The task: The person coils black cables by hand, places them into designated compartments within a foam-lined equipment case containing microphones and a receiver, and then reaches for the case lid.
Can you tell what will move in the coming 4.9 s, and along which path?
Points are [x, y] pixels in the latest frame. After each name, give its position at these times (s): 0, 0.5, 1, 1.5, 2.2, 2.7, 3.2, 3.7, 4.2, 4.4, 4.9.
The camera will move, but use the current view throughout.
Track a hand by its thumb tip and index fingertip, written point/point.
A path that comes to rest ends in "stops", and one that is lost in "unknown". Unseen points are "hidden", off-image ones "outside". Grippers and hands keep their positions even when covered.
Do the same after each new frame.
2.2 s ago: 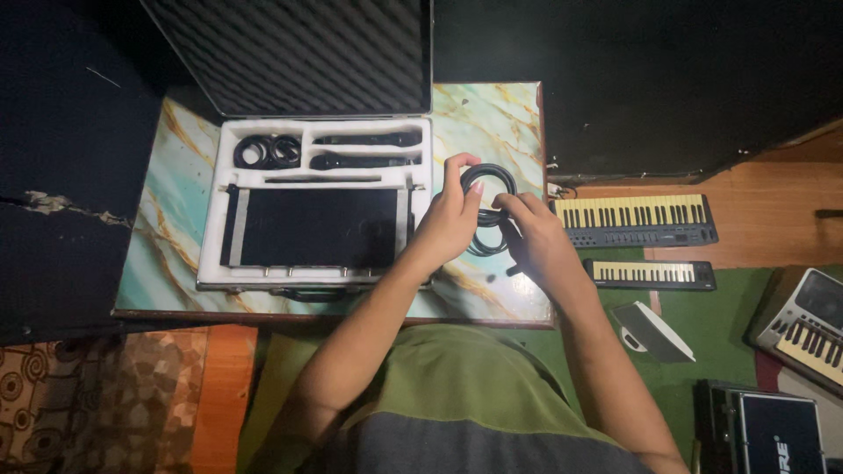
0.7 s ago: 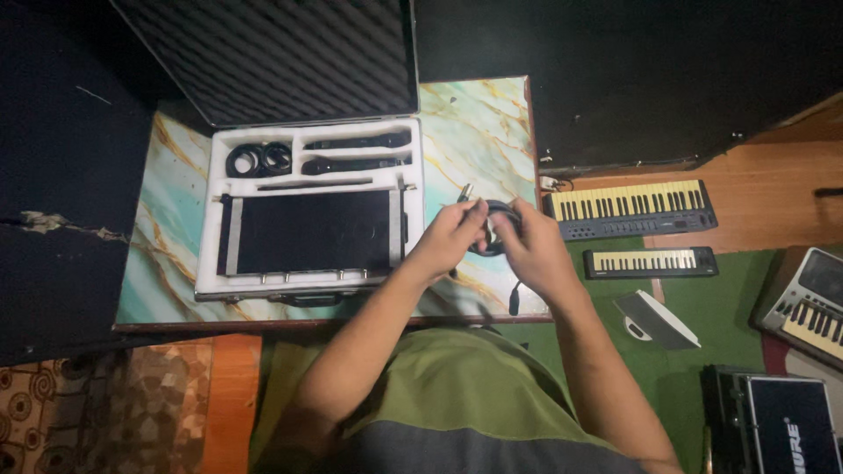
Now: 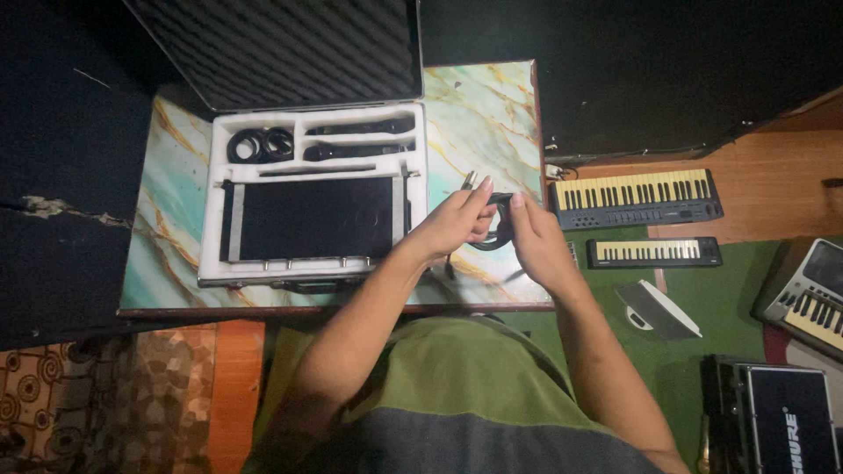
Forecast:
coiled black audio cable: [491, 221] [499, 222] [490, 192] [489, 179] [494, 182] [482, 185] [479, 218] [479, 223] [482, 224] [483, 211] [480, 205]
left hand: [489, 182]/[487, 219] [498, 187]/[492, 213] [464, 148]/[469, 184] [458, 150]/[476, 181] [467, 159]/[492, 161] [460, 157]/[472, 184] [468, 171]/[457, 163] [480, 219]/[479, 215] [481, 210]/[488, 214] [475, 191]/[476, 200] [471, 181]/[467, 195]
right hand: [515, 195]/[504, 213] [513, 195]/[508, 199] [482, 239]/[509, 180] [480, 229]/[499, 178] [484, 224]/[527, 173] [483, 231]/[481, 182] [487, 239]/[485, 218] [489, 224]/[501, 222] [491, 219]/[495, 213] [498, 212]/[505, 193] [490, 222]/[496, 208]

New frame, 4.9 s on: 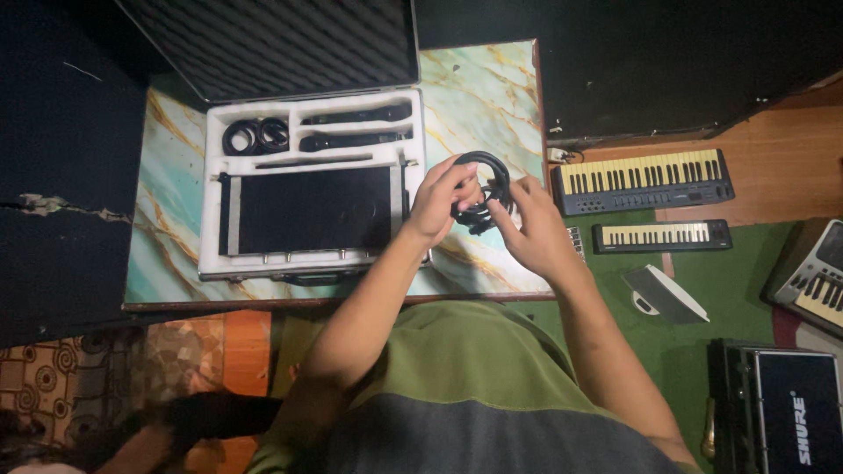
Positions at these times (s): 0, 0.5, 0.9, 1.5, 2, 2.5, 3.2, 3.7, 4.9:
coiled black audio cable: [481, 188] [491, 194] [502, 187] [492, 196] [485, 193] [490, 199] [497, 205] [493, 232] [240, 323]
left hand: [471, 164]/[467, 179] [480, 175]/[491, 180] [491, 182]/[493, 174] [481, 179]/[494, 181] [478, 179]/[481, 176] [481, 189]/[494, 187] [483, 187]/[478, 188] [477, 211]/[471, 216] [221, 332]/[219, 313]
right hand: [491, 207]/[498, 191] [502, 199]/[500, 178] [518, 190]/[519, 178] [510, 193]/[508, 173] [500, 197]/[496, 192] [509, 197]/[497, 193] [513, 205]/[497, 212] [500, 214]/[498, 222] [242, 295]/[254, 299]

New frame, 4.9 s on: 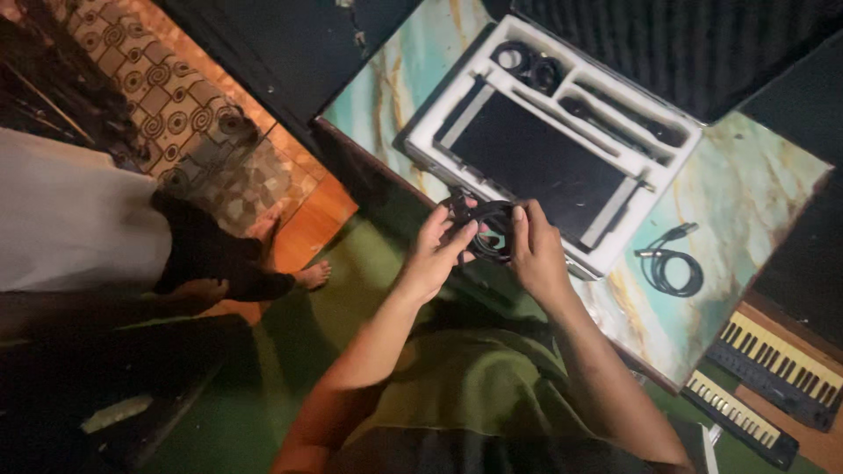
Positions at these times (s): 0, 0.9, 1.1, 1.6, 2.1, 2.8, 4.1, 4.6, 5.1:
coiled black audio cable: [489, 228] [457, 122] [457, 97] [456, 56] [471, 21] [502, 18] [509, 1] outside outside
left hand: [474, 224]/[473, 203] [425, 91]/[426, 77] [427, 49]/[428, 36] outside outside outside outside outside outside
right hand: [519, 209]/[512, 217] [464, 97]/[468, 79] [474, 97]/[461, 105] [464, 25]/[470, 20] outside outside outside outside outside

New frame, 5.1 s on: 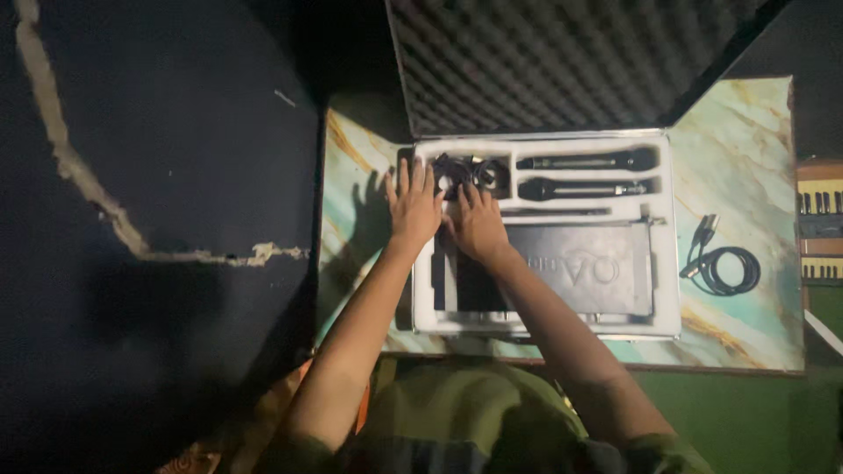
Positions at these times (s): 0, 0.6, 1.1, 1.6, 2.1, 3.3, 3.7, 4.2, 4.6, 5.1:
coiled black audio cable: [453, 175] [444, 220] stops
coiled black audio cable: [724, 267] [724, 267] [724, 267] [724, 267] [724, 267] [724, 267] [724, 267] [724, 267] [724, 267] [722, 331]
left hand: [441, 195]/[428, 166] [406, 390]/[397, 319] outside/[494, 458] outside outside outside outside outside [821, 385]/[799, 375] [755, 342]/[753, 338]
right hand: [445, 221]/[462, 186] [534, 357]/[542, 309] outside outside outside outside outside outside outside [813, 357]/[818, 341]

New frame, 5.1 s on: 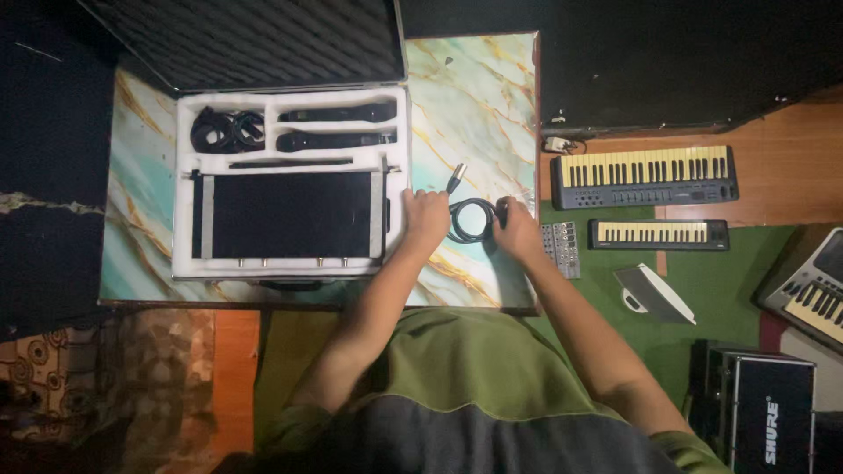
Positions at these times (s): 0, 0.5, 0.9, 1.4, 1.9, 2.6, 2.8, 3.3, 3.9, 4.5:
left hand: [440, 206]/[443, 204] [461, 200]/[465, 196] [449, 205]/[453, 202] [437, 209]/[441, 203] [459, 216]/[450, 200] [451, 202]/[450, 194] [458, 198]/[461, 193] [459, 214]/[466, 208] [422, 226]/[434, 226] [426, 226]/[454, 231]
right hand: [495, 219]/[502, 204] [486, 213]/[491, 203] [493, 202]/[483, 189] [487, 204]/[493, 201] [490, 204]/[483, 193] [473, 209]/[478, 201] [473, 206]/[478, 203] [494, 214]/[481, 212] [507, 225]/[494, 226] [494, 236]/[488, 215]

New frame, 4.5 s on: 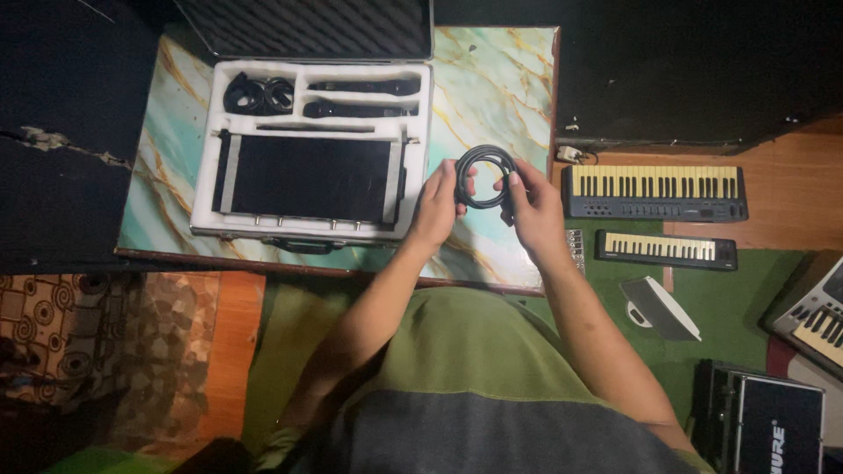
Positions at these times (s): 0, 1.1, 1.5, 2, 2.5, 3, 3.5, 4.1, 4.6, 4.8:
coiled black audio cable: [485, 178] [480, 191] [484, 190] [471, 193] [485, 200] [479, 205] [481, 203] [479, 197] [479, 191] [481, 187]
left hand: [448, 162]/[473, 173] [470, 170]/[476, 171] [459, 166]/[474, 182] [460, 173]/[466, 179] [471, 181]/[476, 191] [466, 183]/[469, 193] [465, 180]/[473, 196] [462, 178]/[465, 181] [471, 186]/[473, 232] [475, 188]/[485, 199]
right hand: [511, 174]/[505, 159] [503, 186]/[502, 172] [501, 180]/[500, 191] [492, 185]/[485, 210] [513, 168]/[507, 182] [508, 183]/[498, 179] [502, 185]/[493, 189] [489, 193]/[490, 194] [495, 188]/[495, 189] [496, 186]/[499, 187]

